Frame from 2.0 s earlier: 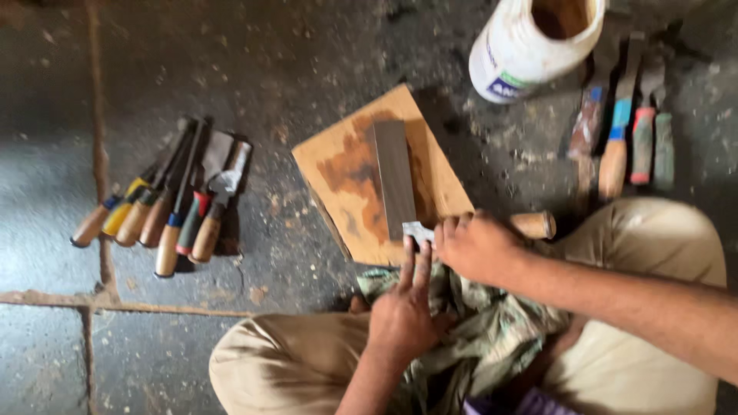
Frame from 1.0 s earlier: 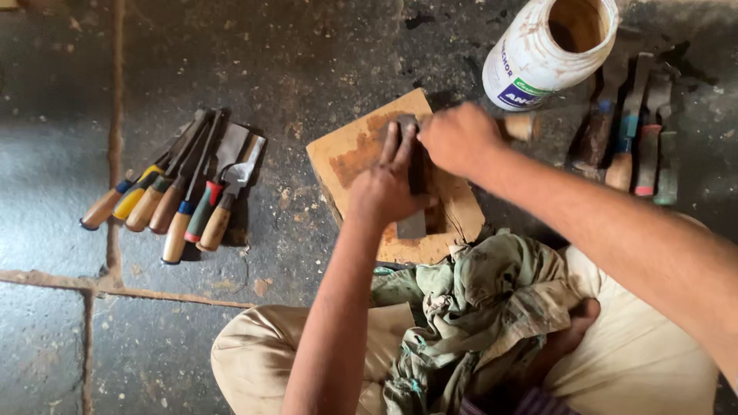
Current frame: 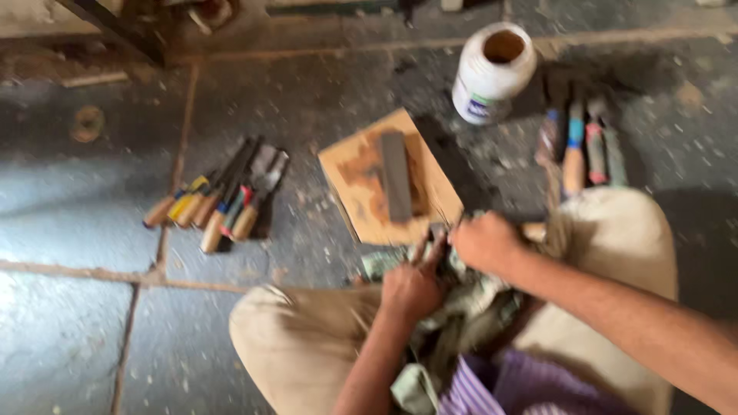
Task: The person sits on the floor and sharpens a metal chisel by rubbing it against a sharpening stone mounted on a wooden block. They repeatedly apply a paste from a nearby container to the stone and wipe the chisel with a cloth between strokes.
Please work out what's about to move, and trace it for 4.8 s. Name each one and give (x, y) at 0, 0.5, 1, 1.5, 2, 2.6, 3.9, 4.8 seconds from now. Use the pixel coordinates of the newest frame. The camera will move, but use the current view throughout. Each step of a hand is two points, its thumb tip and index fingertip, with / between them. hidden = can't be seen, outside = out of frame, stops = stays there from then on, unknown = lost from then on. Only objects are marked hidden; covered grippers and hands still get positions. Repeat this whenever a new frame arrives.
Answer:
wide chisel with wooden handle: (487, 233) (606, 303) (576, 291) (520, 252) (502, 254) (500, 254) (464, 179) (465, 172)
left hand: (454, 279)/(440, 221) (441, 294)/(430, 247) (438, 288)/(425, 241) (443, 269)/(428, 227) (463, 250)/(466, 203) (433, 250)/(429, 212) (430, 242)/(414, 202) (431, 236)/(406, 191)
right hand: (461, 242)/(471, 243) (628, 285)/(582, 301) (611, 276)/(577, 316) (534, 232)/(519, 267) (511, 234)/(502, 269) (513, 235)/(502, 271) (433, 198)/(456, 185) (435, 192)/(453, 189)

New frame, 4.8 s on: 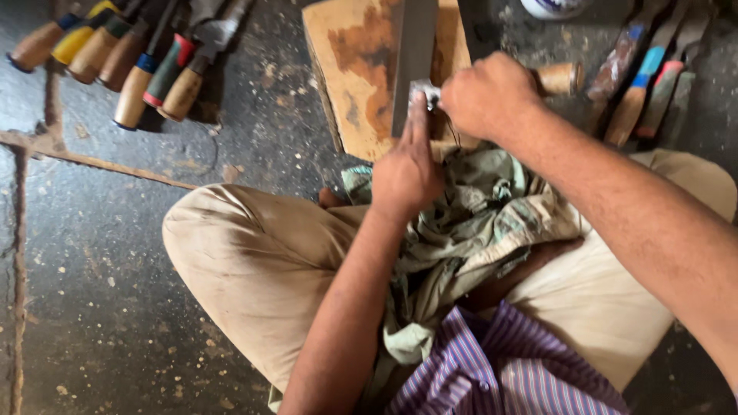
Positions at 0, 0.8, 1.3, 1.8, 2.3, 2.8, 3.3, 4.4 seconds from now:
wide chisel with wooden handle: (496, 88) (487, 109) (480, 143) (492, 126) (507, 132) outside outside (641, 23)
left hand: (429, 164)/(412, 97) (413, 188)/(418, 118) (406, 194)/(419, 132) (413, 154)/(440, 79) (408, 205)/(435, 135) (360, 106)/(363, 65) (356, 108)/(354, 71) (370, 119)/(371, 90)
right hand: (446, 106)/(469, 107) (460, 119)/(479, 127) (452, 142)/(468, 144) (459, 139)/(468, 133) (465, 139)/(475, 143) outside outside (607, 58)/(645, 31)

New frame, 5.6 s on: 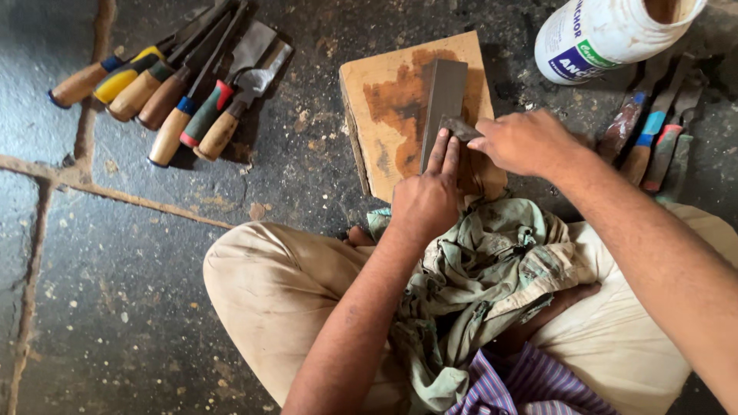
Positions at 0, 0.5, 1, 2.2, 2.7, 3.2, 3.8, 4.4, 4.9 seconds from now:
wide chisel with wooden handle: (513, 141) (526, 124) (523, 130) (515, 86) (515, 61) (509, 69) (503, 111) (515, 171) (506, 161)
grey rectangular sharpening stone: (443, 118) (452, 119) (452, 125) (480, 95) stops
left hand: (450, 193)/(450, 138) (453, 183)/(426, 131) (462, 201)/(425, 134) (465, 168)/(450, 95) (445, 127)/(455, 55) (424, 141)/(441, 82) (430, 162)/(447, 107) (430, 233)/(453, 178) (428, 226)/(447, 179)
right hand: (473, 146)/(493, 138) (486, 135)/(503, 131) (478, 145)/(501, 140) (479, 108)/(485, 103) (473, 86)/(480, 89) (470, 97)/(479, 97) (471, 130)/(476, 133) (483, 185)/(490, 171) (480, 176)/(489, 169)

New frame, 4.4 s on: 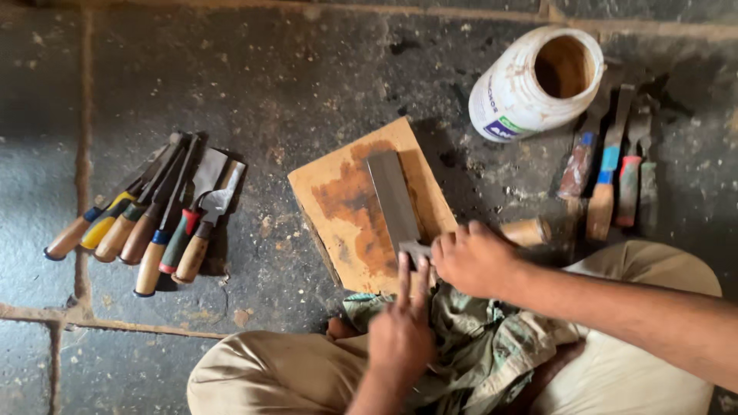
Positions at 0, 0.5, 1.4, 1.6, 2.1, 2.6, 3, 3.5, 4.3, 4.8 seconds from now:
wide chisel with wooden handle: (475, 241) (466, 231) (446, 133) (458, 207) (456, 180) (462, 150) (458, 191) (477, 260) (457, 144) (447, 158)
left hand: (402, 316)/(417, 256) (399, 309)/(412, 257) (393, 215)/(390, 151) (393, 276)/(405, 221) (390, 243)/(402, 190) (388, 234)/(404, 169) (399, 265)/(390, 209) (416, 315)/(416, 275) (371, 222)/(384, 170) (380, 233)/(382, 179)
right hand: (447, 259)/(452, 244) (443, 249)/(452, 240) (417, 156)/(427, 159) (437, 225)/(446, 223) (431, 196)/(439, 195) (433, 167)/(439, 163) (428, 211)/(439, 210) (452, 277)/(458, 265) (423, 167)/(434, 164) (419, 181)/(427, 182)

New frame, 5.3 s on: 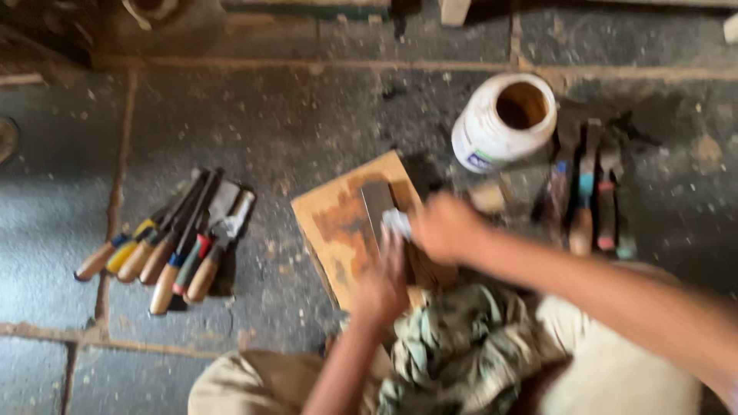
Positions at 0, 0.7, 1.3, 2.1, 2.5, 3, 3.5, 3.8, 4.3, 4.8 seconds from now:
wide chisel with wooden handle: (445, 210) (441, 161) (441, 170) (459, 267) (442, 182) (436, 167) (426, 173) (445, 249) (442, 229) (443, 229)
left hand: (391, 267)/(395, 218) (388, 225)/(383, 181) (385, 228)/(384, 183) (388, 333)/(397, 284) (378, 227)/(381, 185) (370, 233)/(374, 184) (368, 242)/(372, 196) (391, 325)/(395, 274) (381, 282)/(389, 230) (388, 292)/(393, 248)
right hand: (421, 232)/(429, 230) (415, 184)/(422, 186) (414, 185)/(420, 188) (429, 275)/(438, 270) (413, 194)/(422, 193) (410, 184)/(417, 184) (405, 196)/(412, 196) (426, 271)/(432, 261) (424, 248)/(435, 245) (426, 247)/(433, 245)

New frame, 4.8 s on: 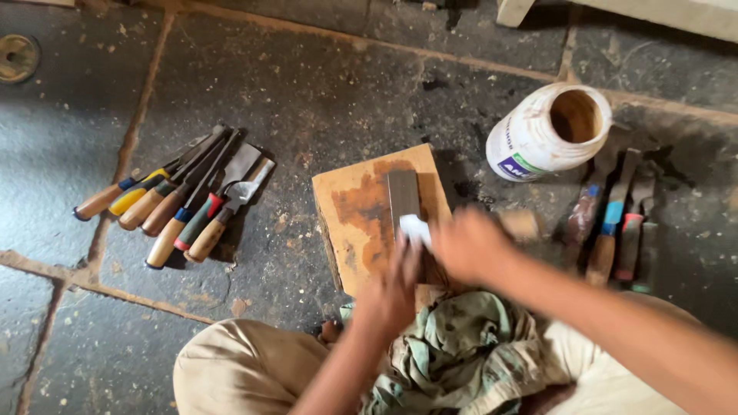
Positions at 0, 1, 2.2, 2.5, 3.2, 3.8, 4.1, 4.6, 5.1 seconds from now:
wide chisel with wooden handle: (468, 227) (470, 165) (476, 173) (476, 224) (474, 183) (462, 172) (485, 271) (478, 256) (478, 255)
left hand: (404, 282)/(415, 239) (404, 226)/(410, 174) (408, 219)/(414, 172) (415, 274)/(424, 228) (405, 237)/(420, 195) (397, 230)/(404, 179) (413, 329)/(425, 279) (409, 325)/(424, 276) (402, 317)/(423, 274)
right hand: (447, 243)/(454, 242) (441, 176)/(447, 174) (443, 187)/(451, 189) (451, 240)/(460, 234) (446, 202)/(455, 201) (434, 187)/(440, 188) (458, 281)/(466, 269) (453, 274)/(462, 264) (453, 263)/(428, 247)

